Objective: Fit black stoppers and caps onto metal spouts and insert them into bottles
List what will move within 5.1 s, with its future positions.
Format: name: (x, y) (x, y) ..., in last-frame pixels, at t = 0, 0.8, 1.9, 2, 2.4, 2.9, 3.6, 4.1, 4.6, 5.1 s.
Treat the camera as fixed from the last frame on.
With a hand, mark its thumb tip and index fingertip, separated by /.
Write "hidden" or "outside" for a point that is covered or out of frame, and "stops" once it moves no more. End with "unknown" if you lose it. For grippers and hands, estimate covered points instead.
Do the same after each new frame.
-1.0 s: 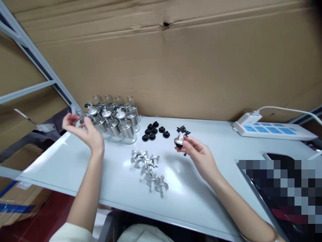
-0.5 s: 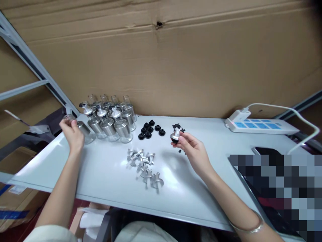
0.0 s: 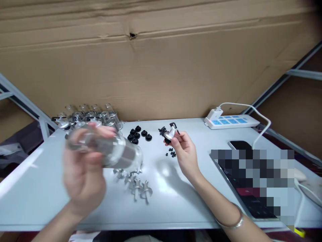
glass bottle with steel sleeve: (90, 151) (159, 164) (158, 166) (157, 166) (158, 167) (158, 168) (158, 169) (110, 152) (20, 137) (56, 140)
assembled metal spout with black stopper and lever: (170, 134) (171, 135) (165, 144) (164, 144) (163, 147) (162, 150) (161, 152) (62, 127) outside (36, 126)
right hand: (173, 136)/(172, 136) (176, 137)/(170, 134) (168, 145)/(162, 144) (168, 146)/(162, 145) (167, 149)/(166, 148) (165, 153)/(164, 150) (164, 156)/(162, 153) (181, 147)/(180, 138) (168, 150)/(165, 145) (168, 150)/(165, 146)

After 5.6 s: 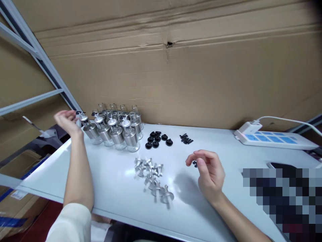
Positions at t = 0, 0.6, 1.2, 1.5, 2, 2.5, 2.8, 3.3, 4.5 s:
metal pour spout: hidden (159, 167) (165, 168) (167, 160) (173, 162) (174, 163) stops
right hand: (198, 159)/(194, 156) (182, 163)/(178, 168) (179, 164)/(177, 168) (179, 157)/(175, 162) (179, 158)/(176, 163) (178, 159)/(174, 164) (177, 160)/(173, 166) (204, 154)/(197, 153) (188, 163)/(193, 164)

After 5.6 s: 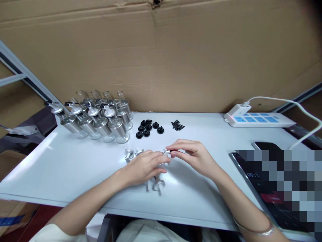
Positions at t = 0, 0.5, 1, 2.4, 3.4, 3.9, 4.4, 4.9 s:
metal pour spout: (167, 156) (165, 154) (166, 155) (165, 154) (169, 146) (170, 145) (174, 143) (171, 146)
black ribbed stopper: (139, 135) (139, 135) (139, 135) (139, 135) (139, 135) (141, 137) (157, 147) (160, 150)
left hand: (166, 171)/(170, 162) (166, 171)/(171, 162) (166, 170)/(171, 163) (165, 167)/(168, 159) (137, 138)/(142, 137) (140, 138)/(142, 138) (155, 150)/(156, 144) (160, 156)/(157, 149)
right hand: (170, 152)/(164, 151) (177, 139)/(168, 144) (173, 148)/(166, 147) (164, 150)/(165, 154) (173, 141)/(172, 144) (174, 140)/(173, 143) (180, 139)/(181, 143) (176, 143)/(178, 146)

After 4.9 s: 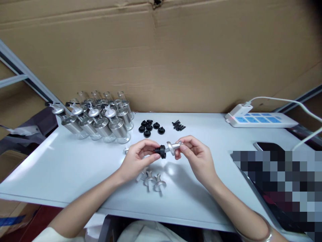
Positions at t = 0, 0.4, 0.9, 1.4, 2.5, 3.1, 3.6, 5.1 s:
metal pour spout: (172, 147) (169, 150) (169, 152) (169, 154) (175, 150) (170, 154) (163, 149) (162, 153)
black ribbed stopper: (161, 151) (161, 151) (160, 151) (160, 154) (168, 151) (165, 157) (162, 154) (161, 159)
left hand: (161, 156)/(158, 150) (160, 155)/(158, 148) (160, 155)/(160, 147) (161, 158)/(160, 151) (158, 155)/(161, 146) (162, 158)/(163, 154) (162, 156)/(158, 150) (161, 165)/(159, 158)
right hand: (177, 144)/(179, 146) (177, 148)/(176, 149) (171, 153)/(170, 152) (171, 156)/(168, 156) (175, 148)/(170, 153) (167, 149)/(164, 159) (166, 156)/(163, 151) (167, 164)/(161, 158)

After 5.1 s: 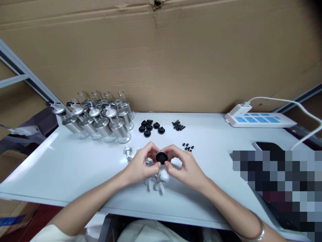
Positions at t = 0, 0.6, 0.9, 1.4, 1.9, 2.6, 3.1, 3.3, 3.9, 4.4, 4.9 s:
left hand: (161, 164)/(159, 158) (159, 167)/(157, 160) (160, 167)/(157, 161) (160, 159)/(162, 153) (160, 159)/(161, 152) (159, 157)/(165, 148) (161, 160)/(163, 148) (164, 163)/(164, 146) (160, 160)/(165, 151) (162, 161)/(167, 155) (162, 163)/(168, 153)
right hand: (167, 163)/(162, 158) (166, 166)/(162, 161) (166, 166)/(163, 161) (166, 161)/(164, 155) (167, 160)/(163, 152) (167, 158)/(162, 153) (164, 159)/(161, 150) (165, 158)/(163, 151) (164, 161)/(161, 154) (182, 136)/(180, 131) (185, 136)/(179, 131)

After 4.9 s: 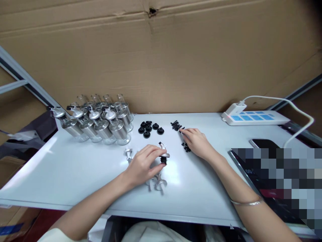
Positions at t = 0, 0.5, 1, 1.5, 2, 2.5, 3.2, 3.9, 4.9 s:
black lever flip cap: (181, 131) (176, 136) (179, 131) (168, 152) (168, 139) (167, 142) (168, 144) (166, 142) (163, 140)
left hand: (162, 162)/(168, 153) (162, 162)/(167, 153) (163, 162)/(168, 154) (159, 158)/(166, 150) (157, 156)/(167, 153) (159, 158)/(170, 154) stops
right hand: (184, 136)/(178, 131) (180, 136)/(174, 134) (183, 133)/(177, 132) (167, 153)/(168, 154) (171, 144)/(170, 141) (170, 146)/(166, 143) (168, 149)/(165, 144) (167, 154)/(164, 140) (166, 161)/(163, 138)

